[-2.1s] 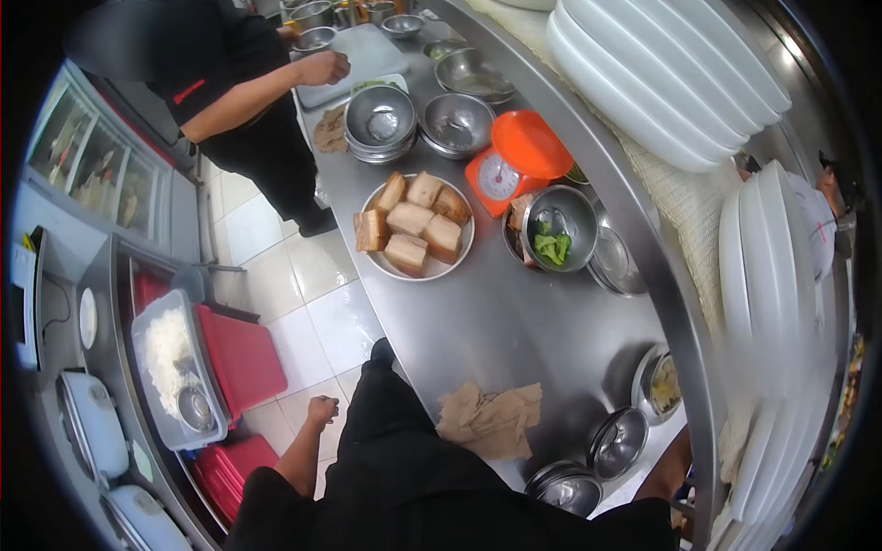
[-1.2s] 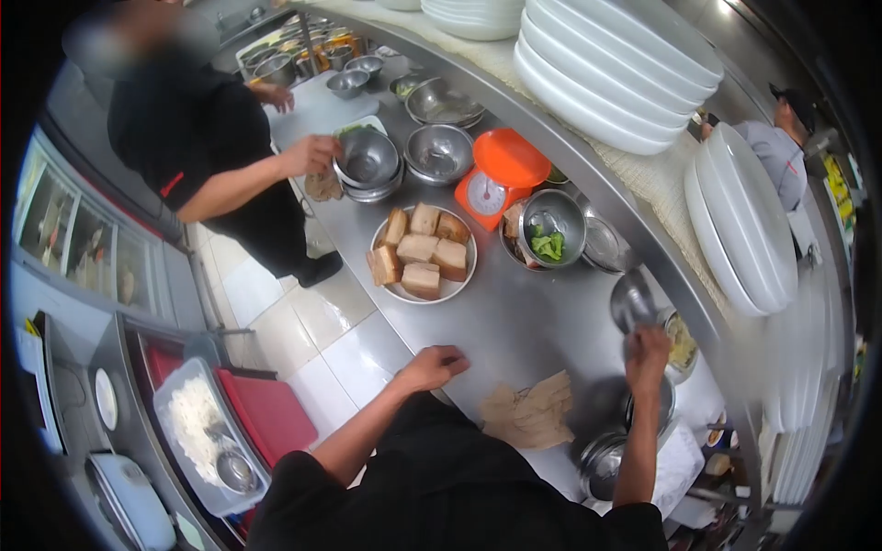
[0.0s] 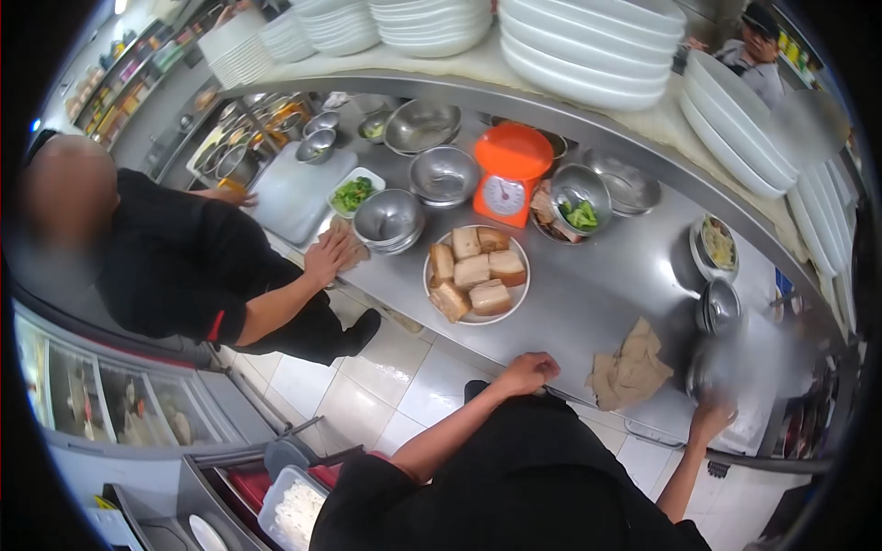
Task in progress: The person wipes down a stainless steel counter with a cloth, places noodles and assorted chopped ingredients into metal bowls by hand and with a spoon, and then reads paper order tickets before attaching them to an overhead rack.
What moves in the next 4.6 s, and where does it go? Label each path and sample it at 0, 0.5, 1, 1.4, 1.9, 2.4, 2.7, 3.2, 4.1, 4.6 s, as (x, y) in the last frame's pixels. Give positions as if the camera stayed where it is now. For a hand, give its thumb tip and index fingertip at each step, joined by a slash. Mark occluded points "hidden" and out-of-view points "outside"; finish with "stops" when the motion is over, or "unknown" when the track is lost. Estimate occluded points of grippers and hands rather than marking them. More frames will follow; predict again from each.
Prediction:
left hand: (556, 366)/(556, 363) (533, 370)/(532, 368) (491, 377)/(496, 353) (485, 389)/(499, 353) (494, 391)/(499, 352) (489, 388)/(496, 351) stops
right hand: (713, 389)/(723, 382) (615, 359)/(644, 345) (617, 340)/(649, 332) stops

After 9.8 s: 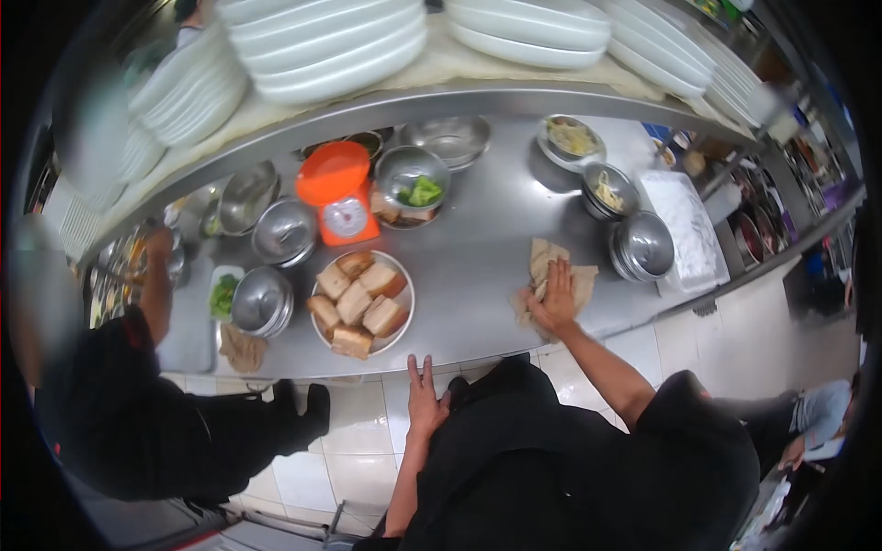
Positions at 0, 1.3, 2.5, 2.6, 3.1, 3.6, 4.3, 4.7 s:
tan wiping cloth: (555, 285) (509, 240) (507, 166) (499, 183) (476, 310) (551, 280) (558, 265) (554, 237)
left hand: (447, 389)/(426, 354) (432, 361)/(415, 352) (435, 346)/(410, 346) (436, 345)/(411, 347) (434, 351)/(402, 357) (440, 350)/(422, 349) (489, 325)/(470, 316) (518, 348)/(492, 343)
right hand: (525, 290)/(555, 257) (506, 238)/(509, 217) (483, 159)/(492, 142) (475, 173)/(489, 154) (464, 344)/(450, 301) (543, 301)/(545, 265) (561, 279)/(570, 250) (544, 240)/(562, 216)

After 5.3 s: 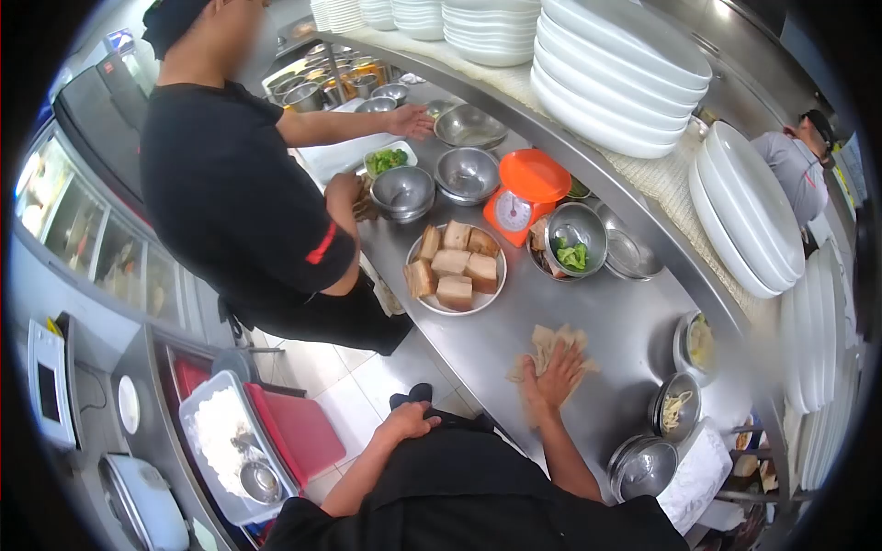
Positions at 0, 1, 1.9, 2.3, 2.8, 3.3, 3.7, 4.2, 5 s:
tan wiping cloth: (554, 362) (549, 355) (555, 363) (561, 375) (483, 181) (458, 138) (471, 148) (481, 111) (423, 89)
steel bowl of sliced green peppers: (438, 110) (438, 110) (438, 110) (438, 110) (438, 110) (431, 108) (338, 118) (323, 136) (322, 140)
left hand: (438, 415)/(427, 403) (390, 360)/(387, 348) (347, 356)/(344, 347) (321, 284)/(322, 283) (380, 133)/(385, 135) (422, 112)/(425, 119) (323, 124)/(329, 130) (308, 145)/(312, 145) (308, 146)/(313, 146)
right hand: (526, 357)/(565, 337) (531, 356)/(563, 336) (549, 361)/(569, 344) (578, 370)/(584, 364) (501, 173)/(502, 167) (475, 119)/(468, 121) (468, 136)/(486, 138) (477, 101)/(489, 106) (423, 94)/(423, 86)

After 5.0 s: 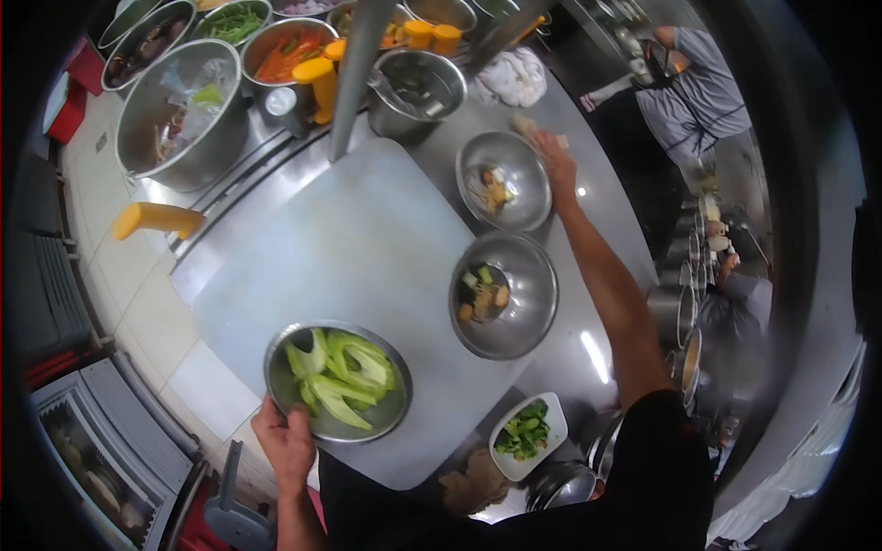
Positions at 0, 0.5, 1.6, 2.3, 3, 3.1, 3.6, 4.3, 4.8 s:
tan wiping cloth: (536, 136) (552, 325) (535, 327) (534, 340) (570, 362) (529, 321) (184, 10) outside (174, 12)
steel bowl of sliced green peppers: (338, 382) (345, 376) (618, 304) stops
white square dish of broccoli: (528, 435) (528, 435) (529, 435) (463, 462) (422, 386) (423, 386) (424, 396) stops
left hand: (297, 402)/(301, 385) (306, 407)/(308, 379) (505, 443)/(494, 430) (416, 487)/(427, 475) (367, 406)/(376, 403) (370, 409)/(379, 403) (354, 425)/(337, 397) (352, 424)/(335, 399) (349, 419)/(342, 393)
right hand: (536, 152)/(538, 131) (573, 339)/(562, 317) (567, 355)/(566, 336) (543, 383)/(565, 357) (642, 388)/(607, 371) (642, 371)/(583, 337) unknown

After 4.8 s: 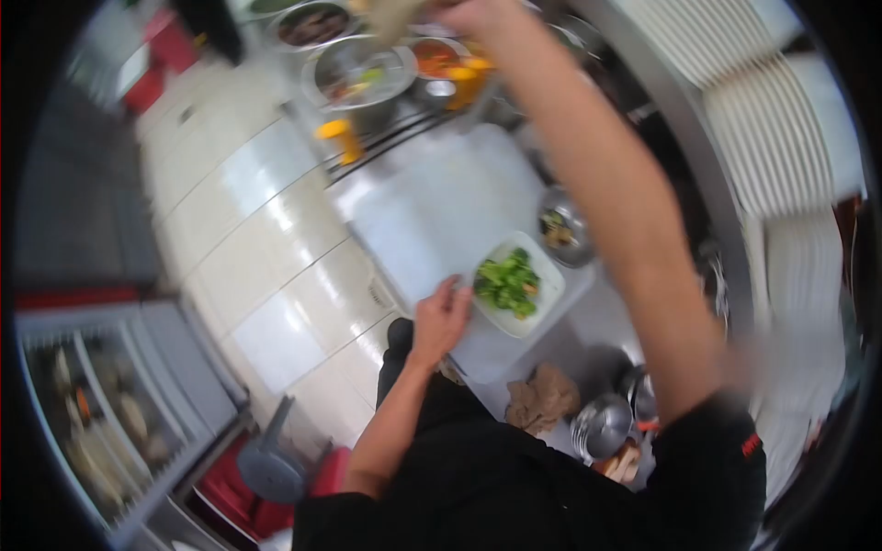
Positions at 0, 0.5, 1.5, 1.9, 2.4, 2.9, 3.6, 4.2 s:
tan wiping cloth: (395, 17) (595, 313) (599, 304) (537, 342) (532, 499) (616, 511) stops
left hand: (465, 287)/(457, 277) (467, 285)/(469, 278) (469, 289)/(467, 278) (456, 283)/(456, 272) (473, 423)/(468, 421) (512, 507)/(507, 488) (574, 538)/(574, 525) (663, 533)/(667, 530)
right hand: outside (666, 298)/(649, 282) (618, 301)/(633, 305) (582, 363)/(598, 355) (566, 520)/(566, 514) (618, 549)/outside (552, 531)/(552, 528) outside

